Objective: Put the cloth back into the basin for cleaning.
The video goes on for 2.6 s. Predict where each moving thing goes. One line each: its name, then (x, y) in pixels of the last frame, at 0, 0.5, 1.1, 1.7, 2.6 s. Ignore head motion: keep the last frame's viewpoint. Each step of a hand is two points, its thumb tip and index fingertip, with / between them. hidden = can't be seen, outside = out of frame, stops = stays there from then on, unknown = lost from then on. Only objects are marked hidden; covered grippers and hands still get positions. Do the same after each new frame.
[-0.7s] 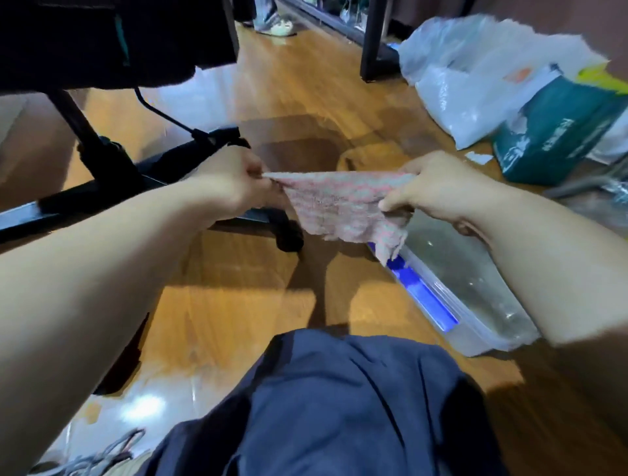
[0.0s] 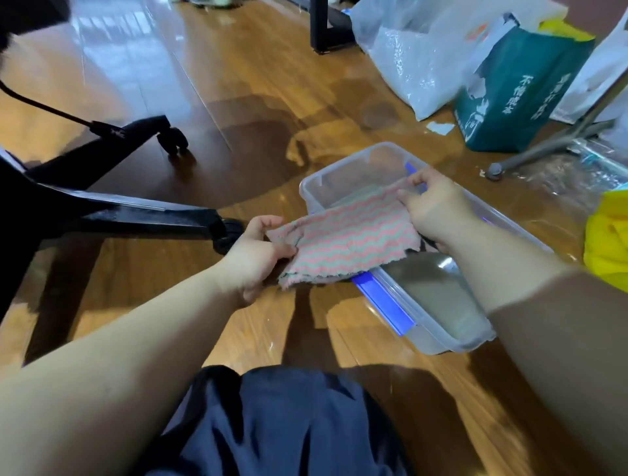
pink and gray striped cloth: (348, 238) (334, 244) (322, 243) (344, 232) (363, 264)
left hand: (293, 251)/(285, 225) (311, 202)/(324, 217) (330, 218)/(316, 188) (338, 196)/(326, 195) (332, 222)/(360, 207)
right hand: (399, 186)/(403, 187) (338, 197)/(318, 197) (331, 232)/(322, 218) (364, 233)/(378, 242) (383, 238)/(395, 251)

